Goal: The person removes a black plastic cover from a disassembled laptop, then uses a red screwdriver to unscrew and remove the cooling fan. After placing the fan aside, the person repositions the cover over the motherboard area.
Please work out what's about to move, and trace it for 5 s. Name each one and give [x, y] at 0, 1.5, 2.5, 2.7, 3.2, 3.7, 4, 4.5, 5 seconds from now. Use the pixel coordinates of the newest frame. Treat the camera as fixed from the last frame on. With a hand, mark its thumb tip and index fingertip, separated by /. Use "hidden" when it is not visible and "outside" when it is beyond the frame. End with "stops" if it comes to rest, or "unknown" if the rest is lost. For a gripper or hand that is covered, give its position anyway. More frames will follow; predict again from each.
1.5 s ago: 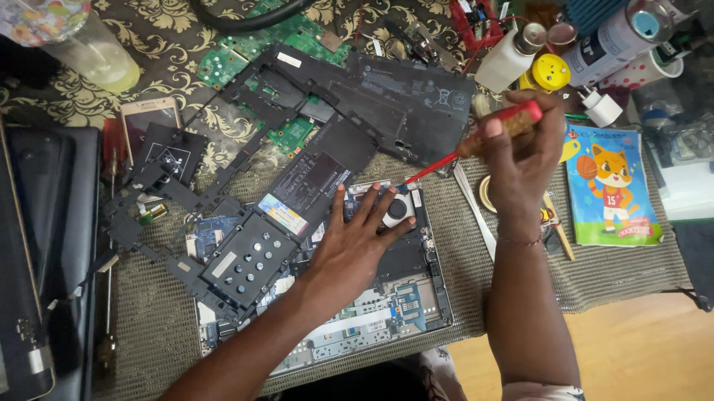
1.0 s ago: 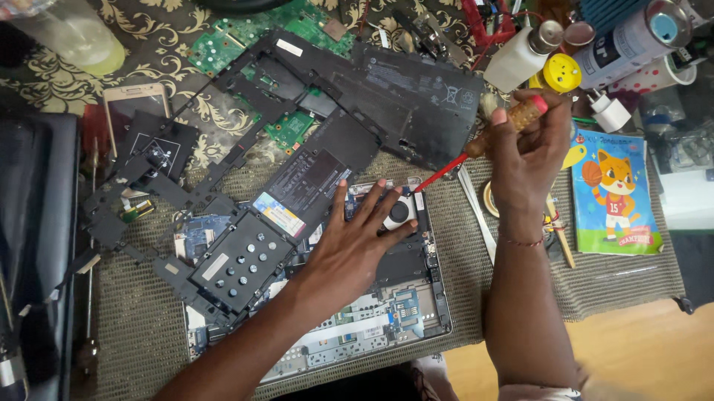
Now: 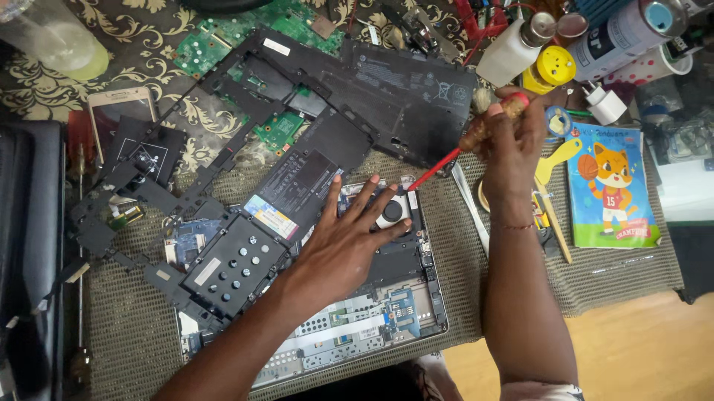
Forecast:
red screwdriver: [473, 138] [481, 141] [477, 155] [474, 159] [459, 178] [465, 178] [462, 178] [463, 178] [457, 182]
right hand: [495, 105]/[500, 89] [506, 112]/[520, 87] [498, 140]/[518, 112] [458, 149]/[509, 104] [472, 179]/[468, 140] [485, 177]/[483, 140] [480, 178]/[477, 143] [479, 177]/[476, 142] [442, 181]/[461, 147]

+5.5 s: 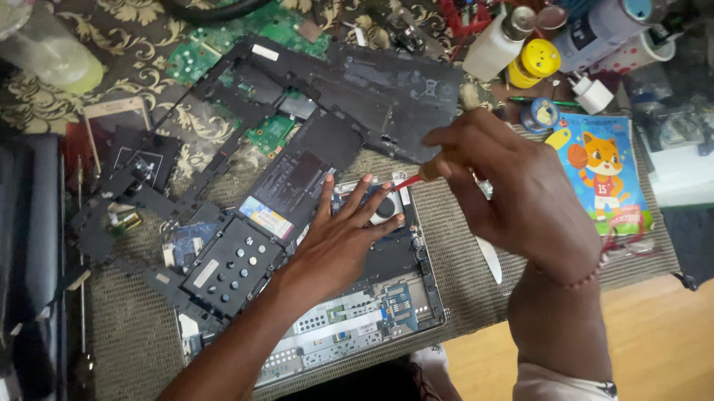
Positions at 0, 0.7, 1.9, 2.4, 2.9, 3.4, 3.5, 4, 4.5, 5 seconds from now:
red screwdriver: [431, 170] [435, 159] [417, 178] [409, 183] [436, 162] [568, 144] [490, 179] [459, 185] [436, 189] [428, 187]
left hand: [349, 243]/[403, 217] [355, 244]/[404, 218] [353, 244]/[403, 217] [349, 244]/[403, 218] [357, 243]/[400, 223] [372, 232]/[394, 200] [378, 229]/[396, 200] [404, 239]/[419, 216] [403, 236]/[422, 196] [399, 236]/[404, 190]
right hand: [444, 159]/[430, 148] [415, 159]/[427, 132] [417, 166]/[426, 162] [422, 176]/[424, 180] [421, 160]/[426, 130] [552, 134]/[535, 120] [470, 167]/[453, 148] [431, 200]/[433, 193] [427, 202]/[420, 181] [411, 205]/[409, 187]

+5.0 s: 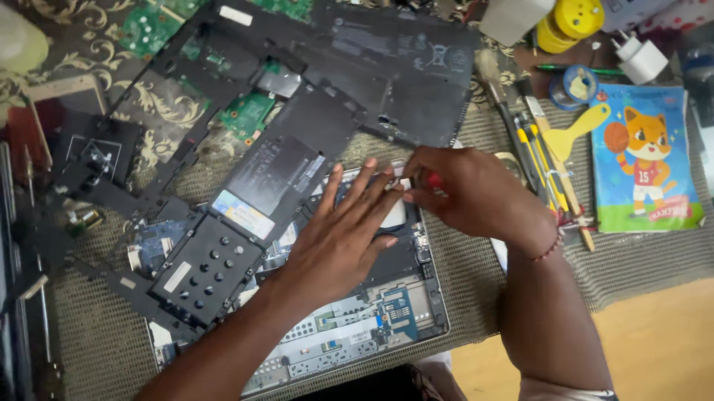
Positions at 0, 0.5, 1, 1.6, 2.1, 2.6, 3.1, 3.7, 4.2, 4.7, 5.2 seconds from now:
red screwdriver: [434, 179] [442, 176] [444, 173] [458, 176] [459, 179] [451, 180] [446, 178] [431, 180] [423, 185] stops
laptop cooling fan: [393, 211] [393, 211] [393, 211] [393, 211] [389, 204] [388, 205] [388, 204] [384, 201] stops
left hand: [398, 238]/[405, 184] [395, 242]/[392, 187] [393, 241]/[388, 218] [405, 251]/[403, 215] [412, 241]/[405, 208] [411, 240]/[413, 202] [411, 240]/[394, 209] [396, 247]/[391, 220] [382, 238]/[381, 231] [373, 248]/[391, 236] [393, 281]/[393, 228]
right hand: [414, 201]/[411, 179] [411, 194]/[401, 179] [410, 179]/[406, 179] [417, 179]/[415, 176] [419, 185]/[420, 183] [419, 195]/[415, 179] [416, 198]/[410, 174] [412, 201]/[407, 173] [408, 208]/[409, 177] stops

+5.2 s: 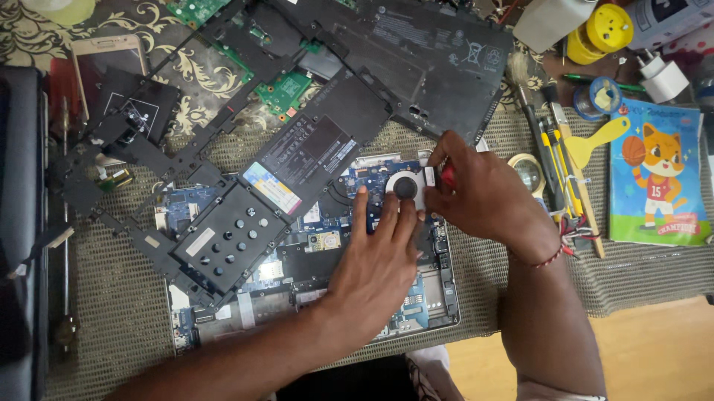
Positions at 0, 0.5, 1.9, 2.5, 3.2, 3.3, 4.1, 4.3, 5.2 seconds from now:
red screwdriver: [448, 175] [447, 176] [451, 175] [531, 230] [503, 226] [503, 228] [512, 174] [515, 158] [433, 181]
black plastic laptop cover frame: [230, 156] [230, 156] [218, 140] stops
left hand: [411, 266]/[416, 214] [412, 263]/[412, 234] [314, 180]/[306, 135] [321, 199]/[331, 212] [295, 182]/[316, 186] [297, 184]/[316, 187] stops
right hand: [434, 195]/[438, 167] [431, 197]/[438, 167] [430, 191]/[437, 167] [409, 201]/[413, 187] [383, 217]/[392, 211] [383, 217]/[391, 213] [448, 182]/[419, 149] [510, 159]/[502, 120] [462, 154]/[529, 135]

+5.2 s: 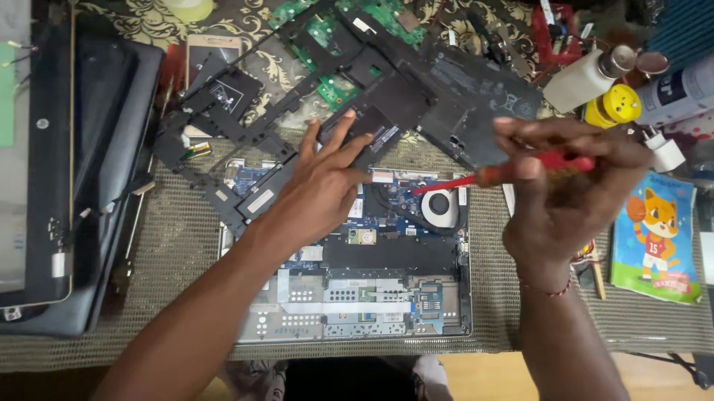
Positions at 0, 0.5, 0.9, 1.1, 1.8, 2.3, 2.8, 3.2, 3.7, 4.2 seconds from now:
red screwdriver: [502, 174] [419, 152] [419, 153] [416, 154] [390, 170] [404, 167] [442, 159] [433, 150] [432, 149] [423, 171]
left hand: [356, 183]/[370, 187] [351, 186]/[368, 186] [352, 183]/[363, 189] [353, 185]/[365, 190] [349, 183]/[354, 197] [349, 182]/[354, 195] [354, 183]/[367, 191] [361, 192]/[382, 189] stops
right hand: [531, 154]/[582, 147] [416, 138]/[453, 127] [414, 138]/[456, 130] [395, 150]/[423, 126] [396, 144]/[393, 129] [404, 171]/[407, 158] [451, 155]/[450, 134] [428, 148]/[436, 129] [429, 146]/[438, 136] [436, 159]/[434, 164]

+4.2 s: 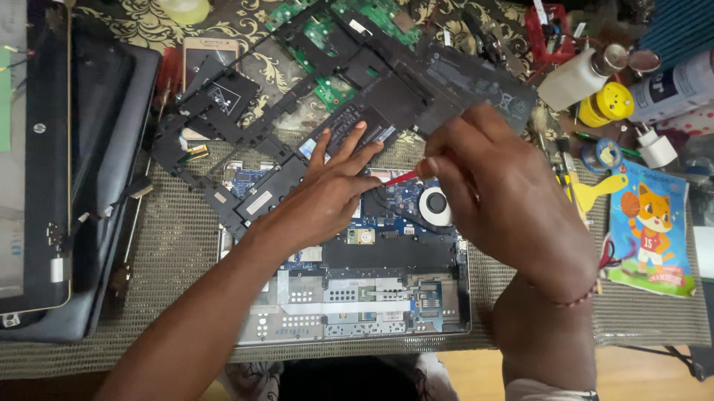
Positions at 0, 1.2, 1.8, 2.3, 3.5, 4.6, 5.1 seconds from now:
red screwdriver: [422, 170] [438, 161] [426, 181] [428, 181] [404, 212] [435, 194] [429, 203]
left hand: [358, 195]/[382, 190] [361, 199]/[386, 186] [368, 203]/[387, 193] [367, 202]/[388, 192] [366, 204]/[386, 191] [405, 211]/[409, 207] [399, 211]/[404, 206]
right hand: [434, 158]/[432, 164] [437, 166]/[449, 149] [423, 183]/[427, 177] [425, 184]/[430, 175] [391, 231]/[431, 206] [419, 209]/[432, 187] [432, 216]/[424, 204]

